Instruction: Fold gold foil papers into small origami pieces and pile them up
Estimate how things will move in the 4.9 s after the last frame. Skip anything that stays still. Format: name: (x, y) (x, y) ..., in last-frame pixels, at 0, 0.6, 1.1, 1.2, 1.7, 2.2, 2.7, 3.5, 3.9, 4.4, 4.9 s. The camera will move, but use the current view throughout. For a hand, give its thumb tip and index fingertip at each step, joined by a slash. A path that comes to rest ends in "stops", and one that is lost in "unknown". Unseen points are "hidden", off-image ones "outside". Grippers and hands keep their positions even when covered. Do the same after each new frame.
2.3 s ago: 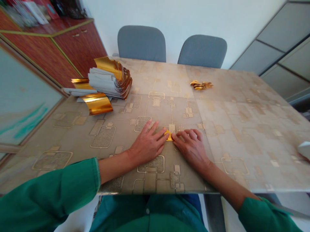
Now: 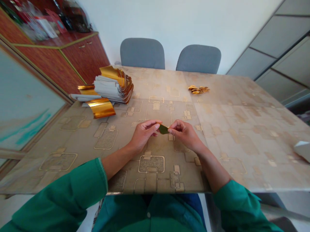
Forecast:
left hand: (161, 125)/(161, 125) (163, 128)/(160, 129) (163, 129)/(159, 129) (163, 128)/(159, 129) (161, 131)/(161, 124) (161, 129)/(163, 124) (165, 130)/(165, 127) (165, 132)/(165, 130) (164, 130)/(163, 127) (161, 127)/(161, 125) (162, 130)/(161, 125)
right hand: (169, 129)/(172, 131) (163, 131)/(165, 133) (162, 131)/(163, 127) (162, 131)/(163, 127) (164, 131)/(161, 125) (165, 130)/(162, 125) (164, 127)/(161, 124) (164, 129)/(161, 131) (168, 128)/(163, 125) (165, 138)/(160, 136) (165, 131)/(164, 130)

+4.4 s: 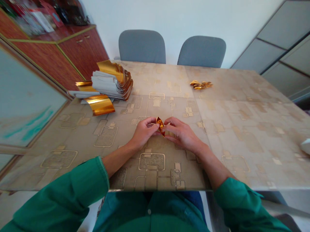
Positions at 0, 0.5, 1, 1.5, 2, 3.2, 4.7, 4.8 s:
right hand: (165, 136)/(160, 133) (165, 128)/(165, 128) (168, 126)/(166, 126) (167, 126)/(165, 126) (166, 127)/(165, 123) (167, 127)/(166, 128) stops

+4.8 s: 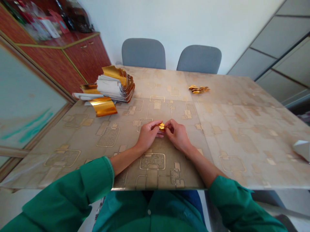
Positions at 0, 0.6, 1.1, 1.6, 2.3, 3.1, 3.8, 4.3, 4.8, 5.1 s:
small folded gold foil piece: (162, 126) (174, 118) (213, 100) (209, 93) (208, 92) hidden hidden hidden hidden hidden
gold foil sheet with white back: (104, 106) (104, 106) (104, 106) (104, 106) (106, 108) (134, 117) (166, 130) (167, 134) (169, 138) (170, 136)
left hand: (160, 127)/(164, 122) (160, 128)/(160, 120) (161, 131)/(164, 127) (161, 131)/(164, 130) (116, 105)/(122, 103) (122, 128)/(127, 124) (160, 144)/(166, 131) (164, 155)/(167, 140) (165, 145)/(164, 140) (163, 141)/(167, 128)
right hand: (167, 129)/(165, 129) (180, 117)/(180, 118) (217, 100)/(216, 99) (213, 94)/(213, 93) (214, 94)/(212, 91) (171, 113)/(166, 113) (175, 135)/(172, 138) (174, 147)/(172, 147) (173, 140)/(174, 142) (173, 133)/(174, 136)

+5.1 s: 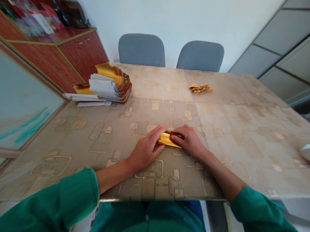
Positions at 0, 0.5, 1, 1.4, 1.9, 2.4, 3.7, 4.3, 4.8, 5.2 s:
left hand: (162, 145)/(165, 132) (170, 164)/(173, 144) (172, 174)/(173, 148) (172, 174)/(173, 147) (171, 175)/(174, 149) (170, 171)/(173, 149) (162, 147)/(163, 148) (163, 145)/(162, 139) (166, 143)/(167, 144) (165, 148)/(166, 145)
right hand: (172, 136)/(173, 139) (171, 136)/(173, 138) (171, 132)/(174, 136) (170, 132)/(174, 136) (170, 132)/(174, 135) (175, 141)/(172, 138) (172, 145)/(174, 148) (172, 142)/(172, 131) (171, 141)/(171, 132) (171, 147)/(173, 144)

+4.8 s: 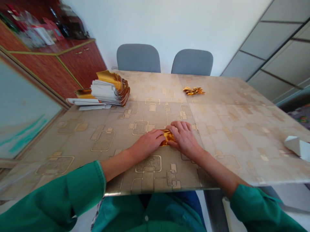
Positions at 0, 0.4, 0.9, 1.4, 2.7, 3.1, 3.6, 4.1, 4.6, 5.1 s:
gold foil sheet with white back: (167, 137) (165, 137) (165, 133) (164, 133) (162, 133) (163, 133) (162, 132) (163, 132) (164, 133) (166, 133)
left hand: (163, 141)/(164, 142) (163, 145)/(163, 143) (162, 139)/(161, 135) (159, 132)/(162, 126) (170, 158)/(167, 137) (171, 158)/(167, 138) (170, 158)/(167, 139) (166, 154)/(164, 137) (162, 155)/(160, 139) (160, 139)/(158, 139)
right hand: (168, 139)/(167, 130) (167, 144)/(170, 141) (169, 135)/(171, 138) (168, 131)/(170, 133) (167, 130)/(170, 133) (168, 130)/(169, 132) (168, 137)/(165, 129) (167, 147)/(164, 133) (172, 147)/(169, 133) (177, 134)/(173, 131)

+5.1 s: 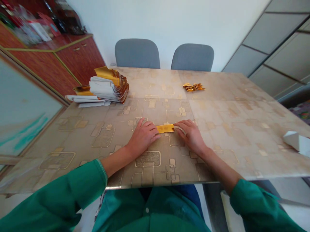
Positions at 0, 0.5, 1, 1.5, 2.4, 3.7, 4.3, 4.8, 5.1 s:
gold foil sheet with white back: (166, 129) (163, 129) (163, 128) (164, 129) (163, 136) (161, 132) stops
left hand: (160, 136)/(158, 135) (161, 131)/(161, 129) (159, 131)/(160, 128) (160, 132)/(161, 125) (158, 145)/(158, 138) (156, 133)/(158, 129) (158, 144)/(156, 140) (156, 138)/(153, 139) (156, 137)/(151, 138)
right hand: (177, 130)/(173, 127) (167, 125)/(167, 126) (165, 125)/(169, 126) (171, 128)/(171, 126) (169, 142)/(168, 137) (165, 137)/(166, 137) (163, 140)/(163, 141) (165, 135)/(167, 137) (166, 134)/(169, 135)

